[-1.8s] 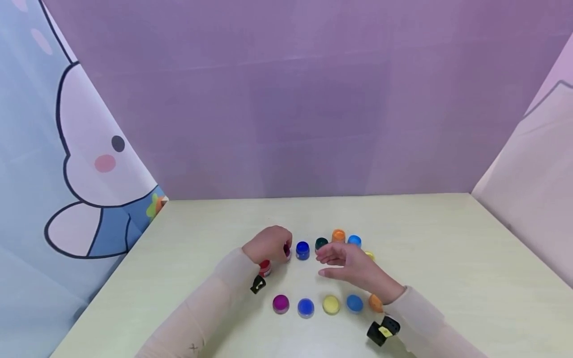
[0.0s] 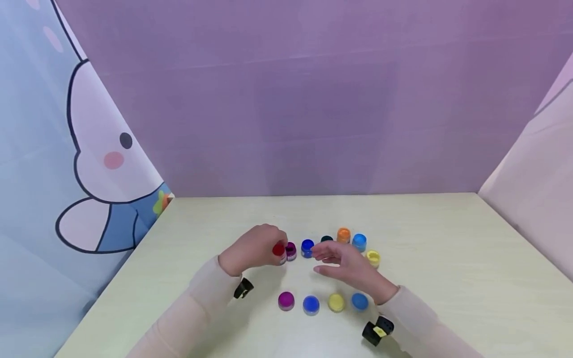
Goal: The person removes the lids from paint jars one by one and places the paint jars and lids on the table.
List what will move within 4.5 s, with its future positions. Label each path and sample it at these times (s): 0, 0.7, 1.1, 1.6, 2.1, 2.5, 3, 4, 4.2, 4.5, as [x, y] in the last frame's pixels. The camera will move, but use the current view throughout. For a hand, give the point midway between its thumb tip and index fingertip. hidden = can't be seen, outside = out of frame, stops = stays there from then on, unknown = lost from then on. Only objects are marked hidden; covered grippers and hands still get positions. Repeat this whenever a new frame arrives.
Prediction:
red paint jar: [280, 257] [311, 256] [316, 256] [318, 254] [318, 252] [317, 252] stops
red jar lid: [278, 250] [307, 248] [315, 249] [317, 247] [317, 244] [315, 245] stops
left hand: [281, 257] [313, 255] [317, 252] [320, 251] [321, 249] [325, 250] [318, 251] [316, 252] [321, 254] [314, 254]

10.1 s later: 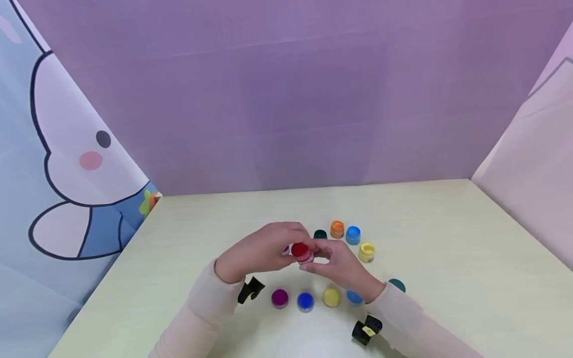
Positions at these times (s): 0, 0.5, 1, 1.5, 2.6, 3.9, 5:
red paint jar: [304, 256] [304, 255] [306, 251] [308, 253] [307, 251] [310, 252] [314, 248]
red jar lid: [300, 250] [299, 249] [300, 245] [303, 244] [301, 246] [298, 246] [279, 254]
left hand: [306, 256] [306, 254] [307, 253] [308, 257] [302, 254] [299, 248] [282, 260]

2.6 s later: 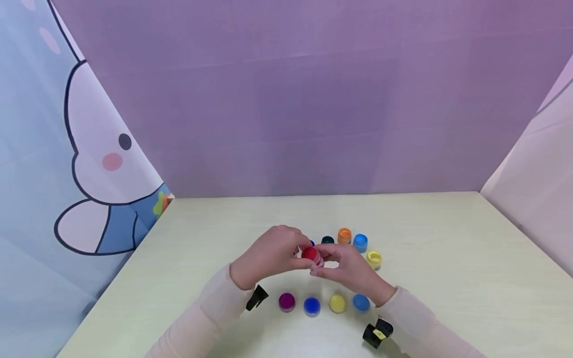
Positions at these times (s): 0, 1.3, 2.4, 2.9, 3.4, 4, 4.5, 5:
red jar lid: [309, 255] [306, 254] [287, 260] [275, 272] [268, 286] [266, 297] stops
left hand: [309, 263] [306, 256] [289, 267] [276, 277] [265, 290] [263, 300] [275, 287] [299, 265]

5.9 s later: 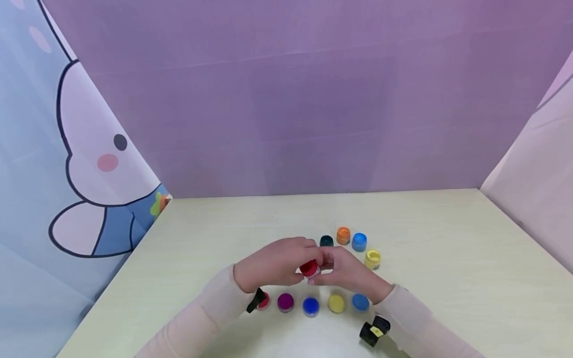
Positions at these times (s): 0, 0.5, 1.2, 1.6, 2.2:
red paint jar: [310, 268] [307, 270] [287, 258] [276, 254] [269, 256]
left hand: [310, 272] [307, 274] [287, 263] [275, 259] [268, 260]

